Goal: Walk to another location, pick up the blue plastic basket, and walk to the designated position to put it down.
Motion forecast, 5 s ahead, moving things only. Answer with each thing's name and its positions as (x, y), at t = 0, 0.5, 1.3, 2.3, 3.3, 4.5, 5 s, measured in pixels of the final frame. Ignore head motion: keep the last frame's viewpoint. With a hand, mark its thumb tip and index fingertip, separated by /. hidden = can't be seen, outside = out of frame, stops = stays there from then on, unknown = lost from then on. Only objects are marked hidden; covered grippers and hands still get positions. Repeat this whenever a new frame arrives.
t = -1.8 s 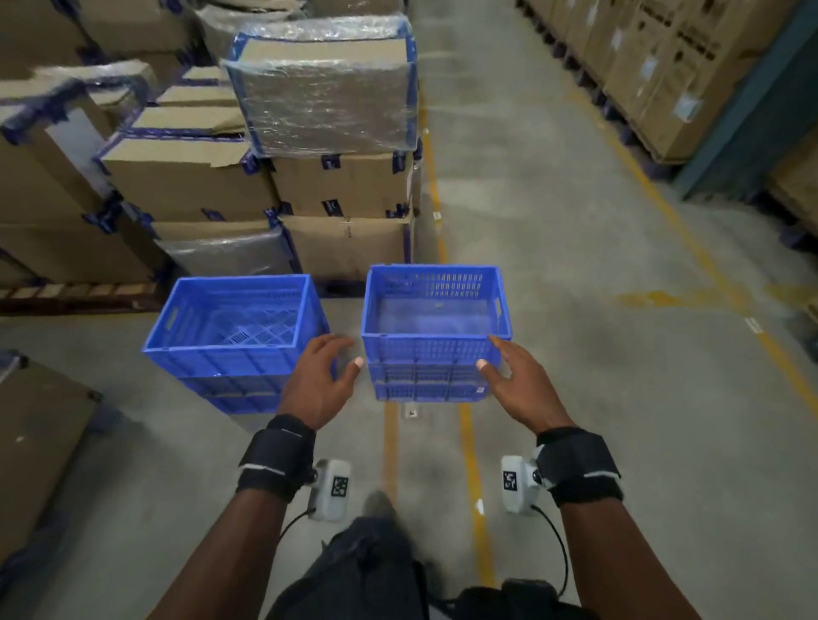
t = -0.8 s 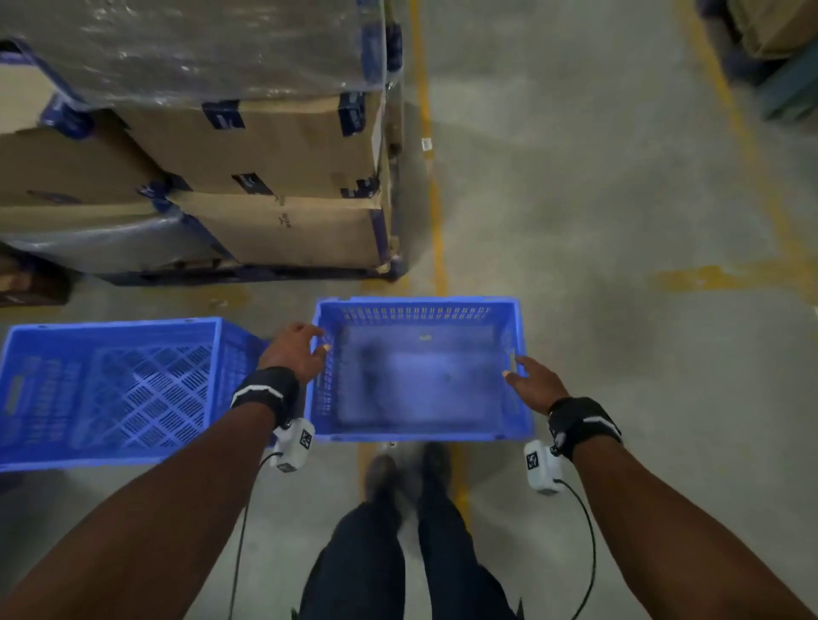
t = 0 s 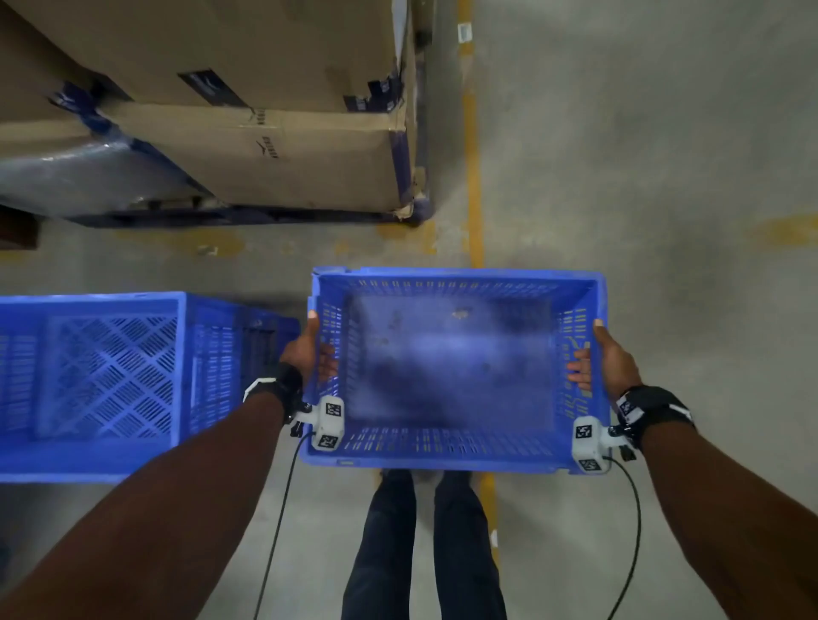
blue plastic basket with solid bottom: (456, 368) (457, 370) outside hidden hidden hidden hidden
left hand: (316, 308)/(334, 355) (309, 302)/(328, 348) outside/(18, 441) unknown
right hand: (591, 316)/(573, 359) (608, 315)/(594, 366) outside unknown

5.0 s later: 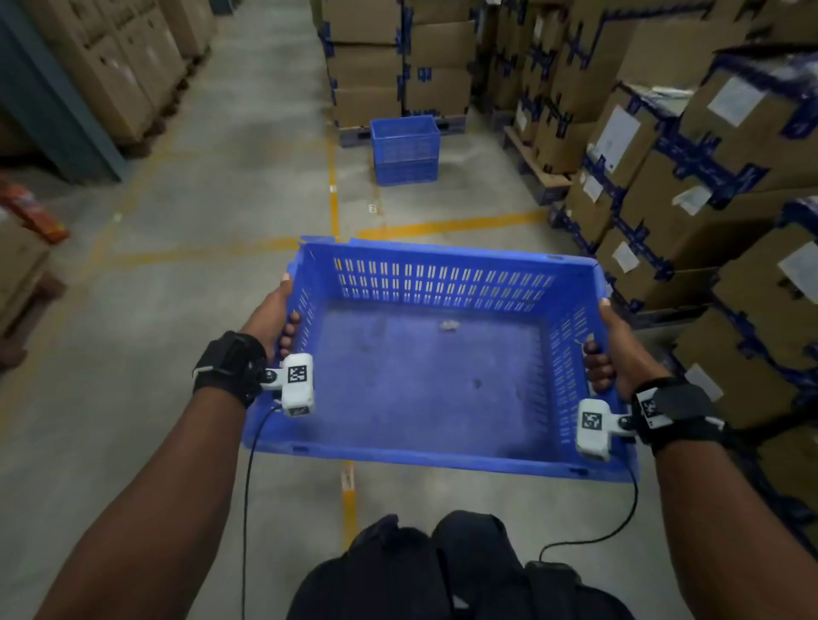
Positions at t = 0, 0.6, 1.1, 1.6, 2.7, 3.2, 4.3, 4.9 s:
blue plastic basket with solid bottom: (444, 358) (408, 159) (402, 92) (424, 53) (405, 38) (402, 70) (403, 91) (403, 94)
left hand: (289, 272)/(292, 316) (311, 135)/(316, 162) (334, 73)/(337, 92) (369, 43)/(372, 58) (365, 38)/(368, 44) (366, 72)/(370, 77) (370, 93)/(373, 101) (370, 94)/(373, 103)
right hand: (600, 297)/(599, 348) (495, 132)/(498, 160) (467, 80)/(468, 101) (475, 44)/(475, 62) (439, 32)/(440, 41) (431, 63)/(431, 71) (430, 84)/(432, 96) (432, 88)/(432, 98)

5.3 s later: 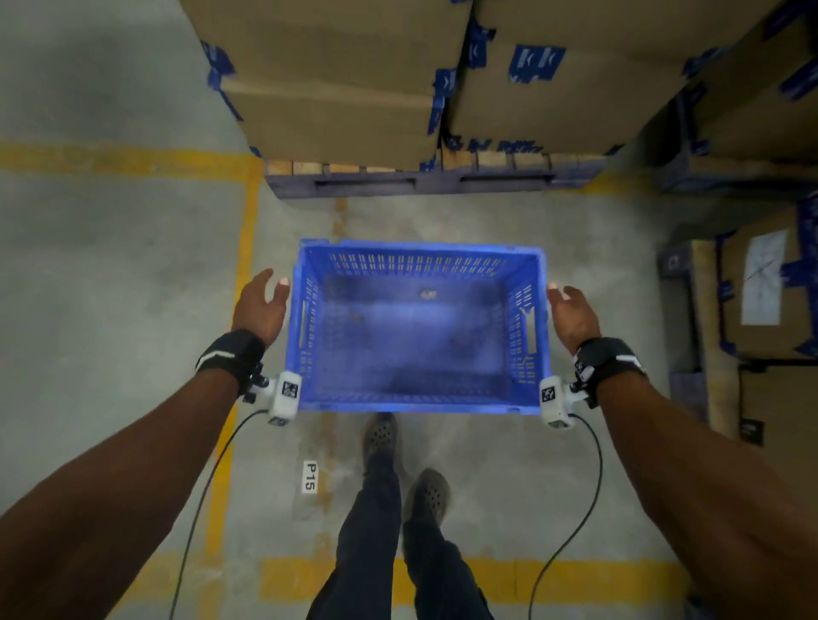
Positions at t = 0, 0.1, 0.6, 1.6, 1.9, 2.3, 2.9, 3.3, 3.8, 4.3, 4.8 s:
left hand: (286, 282)/(273, 277) (283, 285)/(268, 267) (203, 353)/(155, 286) unknown
right hand: (553, 287)/(563, 293) (550, 286)/(569, 279) (500, 290)/(535, 222) unknown

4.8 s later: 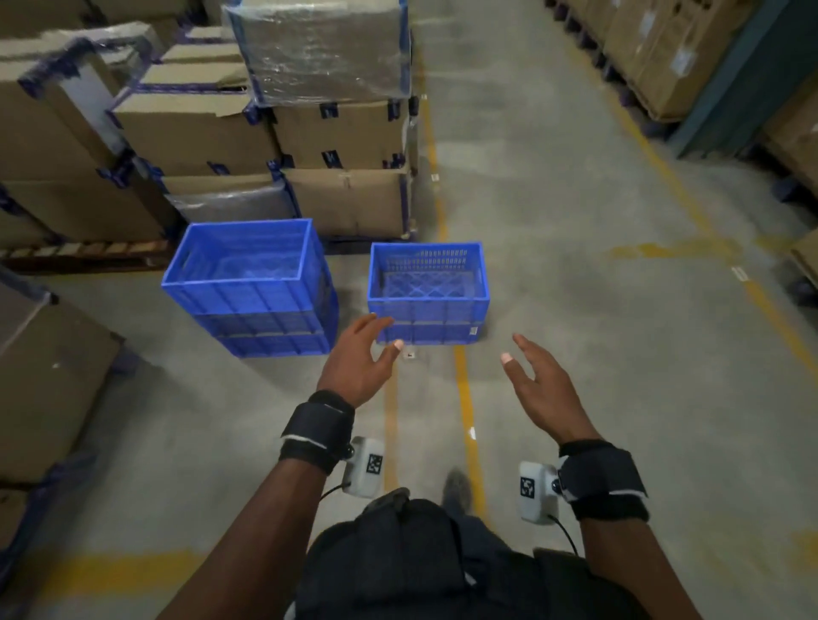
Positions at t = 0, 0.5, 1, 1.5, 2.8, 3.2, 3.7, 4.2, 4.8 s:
blue plastic basket with lattice bottom: (428, 281) (428, 281) (428, 281) (426, 284) (428, 271) (429, 203) (441, 147) (465, 148) (549, 211)
left hand: (398, 344)/(390, 323) (404, 213)/(395, 213) (386, 210)/(383, 215) (378, 257)/(367, 265) (369, 227)/(371, 246) (355, 144)/(355, 169) (355, 70)/(357, 99) (396, 49)/(388, 85) (542, 70)/(515, 102)
right hand: (506, 360)/(513, 338) (492, 216)/(496, 214) (472, 209)/(473, 219) (475, 261)/(483, 269) (483, 228)/(481, 246) (497, 140)/(498, 165) (528, 73)/(526, 104) (568, 82)/(555, 117) (677, 191)/(628, 232)

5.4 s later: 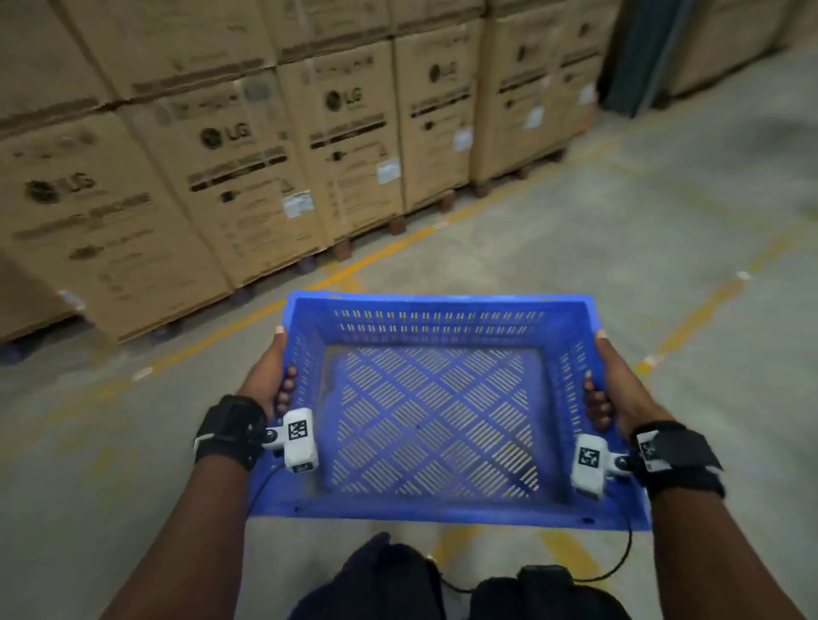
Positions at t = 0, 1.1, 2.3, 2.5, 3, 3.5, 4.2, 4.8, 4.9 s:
blue plastic basket with lattice bottom: (446, 410) (760, 512) outside outside outside outside outside outside outside
left hand: (282, 323)/(288, 374) (652, 306)/(624, 341) outside outside outside outside outside outside outside
right hand: (595, 327)/(592, 383) outside outside outside outside outside outside outside outside

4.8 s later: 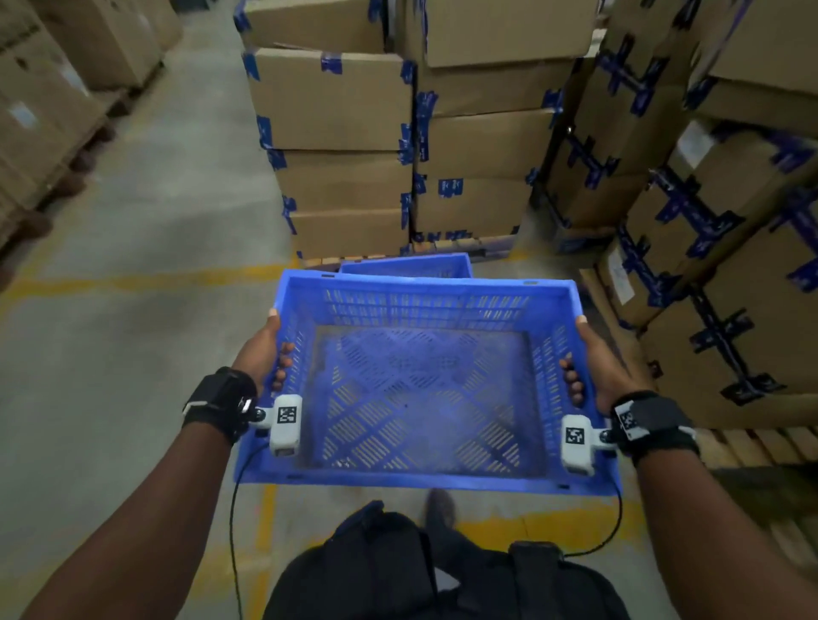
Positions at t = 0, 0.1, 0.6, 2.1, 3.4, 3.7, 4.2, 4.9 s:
blue plastic basket with lattice bottom: (428, 381) (427, 341) (406, 247) (408, 254) (407, 230) (407, 230) hidden hidden
left hand: (273, 304)/(289, 350) (282, 279)/(297, 322) (313, 220)/(323, 248) (330, 237)/(337, 258) (309, 211)/(285, 219) (230, 289)/(200, 300) outside unknown
right hand: (579, 315)/(571, 371) (560, 277)/(552, 328) (491, 209)/(489, 244) (472, 217)/(472, 249) (372, 180)/(371, 168) (293, 216)/(283, 204) (62, 591)/(8, 581) unknown

